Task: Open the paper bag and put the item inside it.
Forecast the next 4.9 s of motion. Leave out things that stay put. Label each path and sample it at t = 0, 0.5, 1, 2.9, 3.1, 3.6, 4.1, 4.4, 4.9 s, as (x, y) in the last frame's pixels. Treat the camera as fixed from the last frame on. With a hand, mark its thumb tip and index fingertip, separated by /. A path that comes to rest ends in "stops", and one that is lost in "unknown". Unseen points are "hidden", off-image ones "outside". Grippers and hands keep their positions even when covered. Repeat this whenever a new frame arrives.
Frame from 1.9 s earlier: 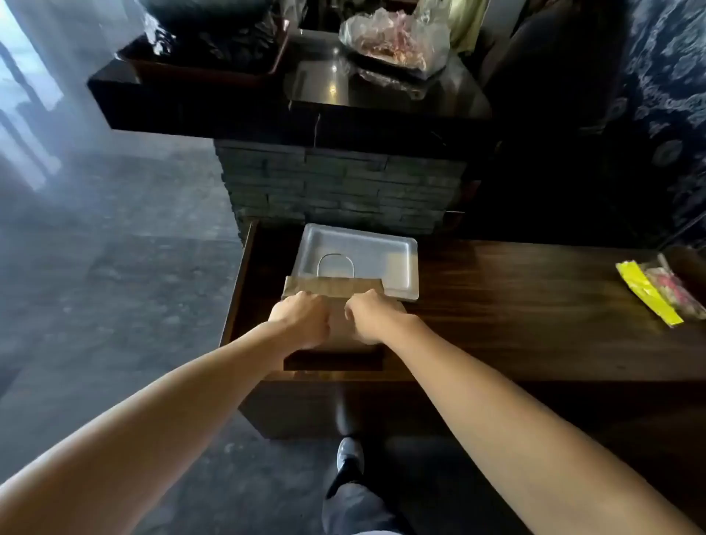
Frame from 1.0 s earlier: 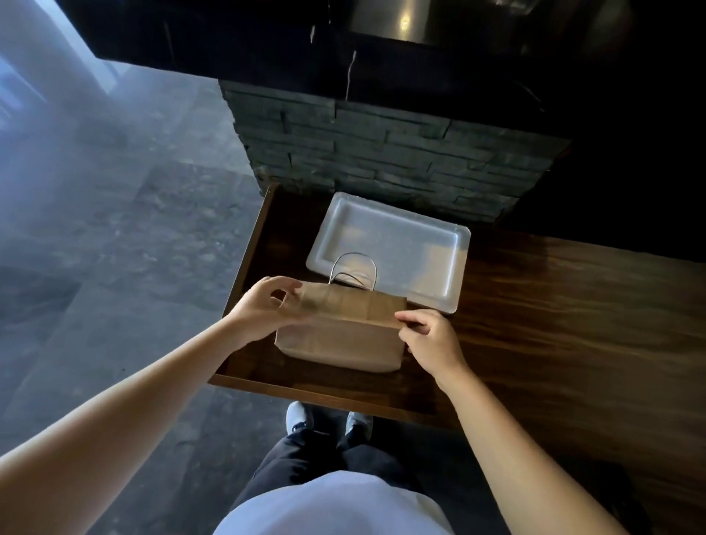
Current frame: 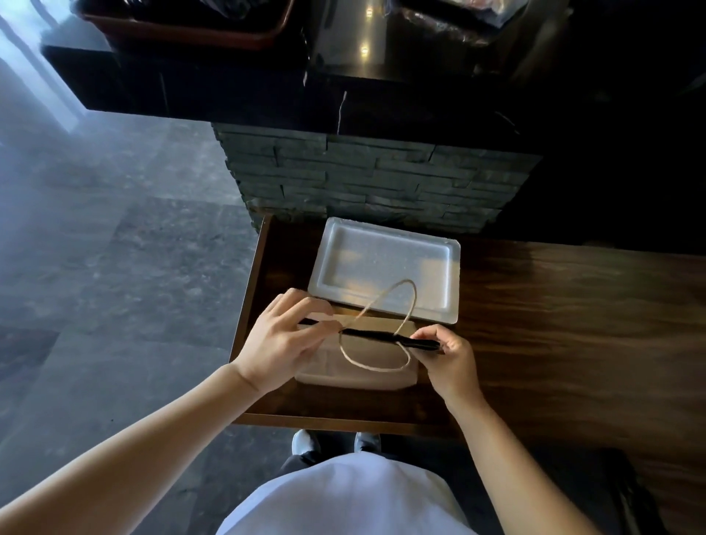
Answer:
brown paper bag with handles: (359, 351) (363, 349) (374, 347) (368, 342) (365, 348) (368, 343) (370, 339) (370, 335) (381, 326)
small red box: hidden hidden (363, 335) (360, 315) (377, 316) (384, 334) (374, 341) (365, 341) (388, 366)
small red box: hidden hidden hidden (367, 372) (367, 364) (357, 372) (359, 358) (361, 350) (363, 335)
left hand: (328, 325)/(337, 322) (336, 330)/(338, 334) (356, 371)/(355, 378) (364, 351)/(365, 357) (367, 352)/(355, 346) (347, 339)/(346, 357) (380, 301)/(380, 334) (366, 350)/(358, 340) (356, 321)/(352, 323)
right hand: (406, 346)/(409, 341) (428, 323)/(402, 319) (386, 361)/(369, 324) (363, 313)/(372, 310) (392, 330)/(398, 307) (403, 333)/(412, 309) (399, 330)/(398, 321) (397, 333)/(394, 328) (413, 367)/(404, 365)

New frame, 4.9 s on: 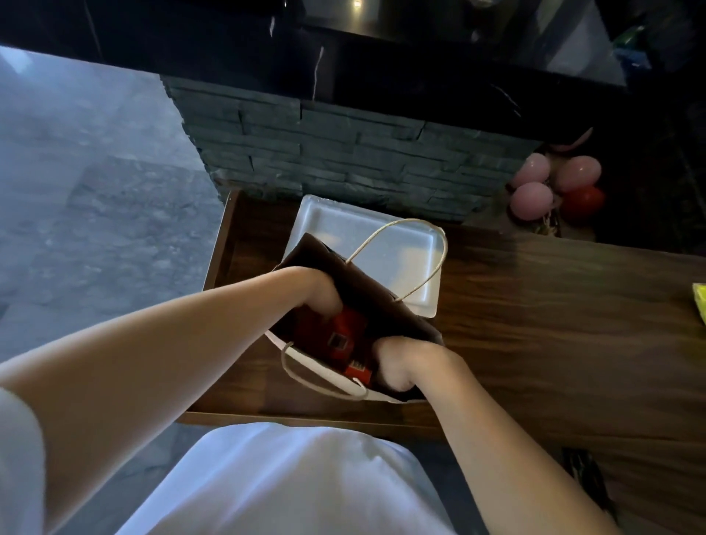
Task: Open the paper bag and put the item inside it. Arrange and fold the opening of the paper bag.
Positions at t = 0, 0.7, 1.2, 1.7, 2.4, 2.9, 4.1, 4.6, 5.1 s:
brown paper bag with handles: (353, 325) (343, 335) (346, 336) (341, 343) (341, 354) (337, 352) (340, 338) (338, 350) (330, 352)
small red box: (359, 371) hidden hidden hidden hidden hidden (349, 355) stops
small red box: (333, 333) (347, 351) (352, 354) (342, 360) (347, 363) (343, 365) hidden hidden hidden
left hand: (326, 319)/(323, 319) (336, 329)/(332, 339) (318, 300)/(324, 310) (314, 319)/(321, 327) (316, 311)/(319, 317) (319, 324)/(307, 333) (267, 385)/(274, 344) (265, 373)/(273, 351) (267, 361)/(269, 347)
right hand: (385, 373)/(376, 369) (369, 364)/(362, 344) (363, 332)/(354, 321) (347, 357)/(344, 349) (350, 348)/(348, 341) (340, 354)/(340, 339) (376, 406)/(390, 354) (383, 384)/(386, 360) (376, 352)/(370, 327)

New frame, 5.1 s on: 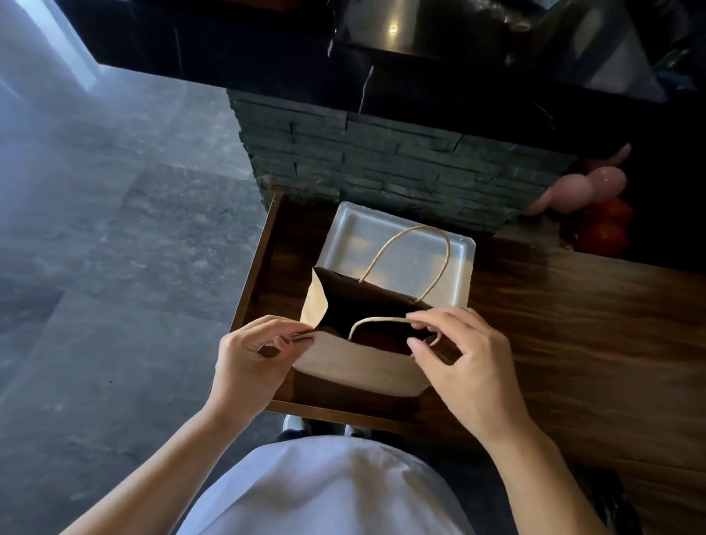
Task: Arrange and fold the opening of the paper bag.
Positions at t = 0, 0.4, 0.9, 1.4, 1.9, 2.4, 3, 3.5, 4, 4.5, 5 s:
brown paper bag with handles: (370, 336) (369, 331) (361, 326) (357, 336) (367, 347) (353, 339) (356, 352) (380, 337) (376, 340) (373, 350) (369, 347)
left hand: (311, 341)/(313, 329) (301, 364)/(301, 352) (309, 369)/(308, 352) (278, 363)/(300, 362) (319, 330)/(332, 302) (313, 314)/(316, 311) (324, 317)/(325, 310) (297, 317)/(327, 295) (323, 308)/(331, 317) (359, 354)/(362, 339) (319, 343)/(326, 332)
right hand: (413, 338)/(409, 314) (279, 347)/(281, 320) (300, 353)/(299, 334) (278, 373)/(279, 347) (293, 290)/(310, 252) (320, 283)/(311, 285) (314, 291)/(319, 301) (416, 274)/(395, 258) (424, 335)/(428, 329) (382, 353)/(383, 343) (420, 365)/(418, 357)

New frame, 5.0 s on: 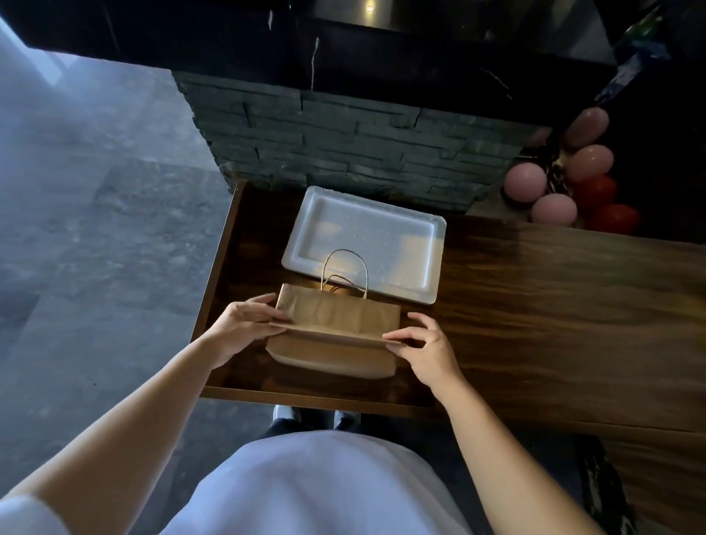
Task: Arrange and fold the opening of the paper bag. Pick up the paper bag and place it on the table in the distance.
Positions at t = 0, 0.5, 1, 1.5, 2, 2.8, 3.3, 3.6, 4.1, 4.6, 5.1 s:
brown paper bag with handles: (335, 331) (334, 332) (335, 328) (336, 323) (243, 358) hidden hidden hidden hidden hidden hidden
left hand: (285, 330)/(291, 318) (288, 327)/(296, 317) (290, 316)/(294, 322) (291, 315)/(288, 314) (175, 363)/(171, 365) unknown
right hand: (387, 345)/(385, 337) (367, 335)/(369, 331) (371, 341)/(371, 334) (372, 327)/(372, 325) (294, 336)/(296, 335) unknown

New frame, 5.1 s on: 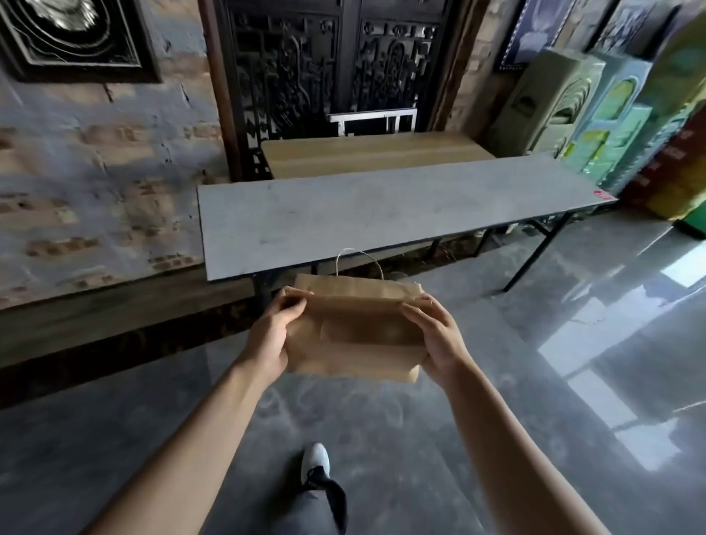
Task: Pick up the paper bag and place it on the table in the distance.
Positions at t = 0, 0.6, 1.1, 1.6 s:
brown paper bag with handles: (355, 328) (361, 181) (357, 180) (354, 184)
left hand: (308, 303)/(310, 300) (335, 170)/(336, 168) (336, 188)/(335, 186) (331, 188)/(330, 186)
right hand: (398, 311)/(400, 309) (382, 175)/(381, 170) (371, 173)/(371, 171) (373, 178)/(372, 180)

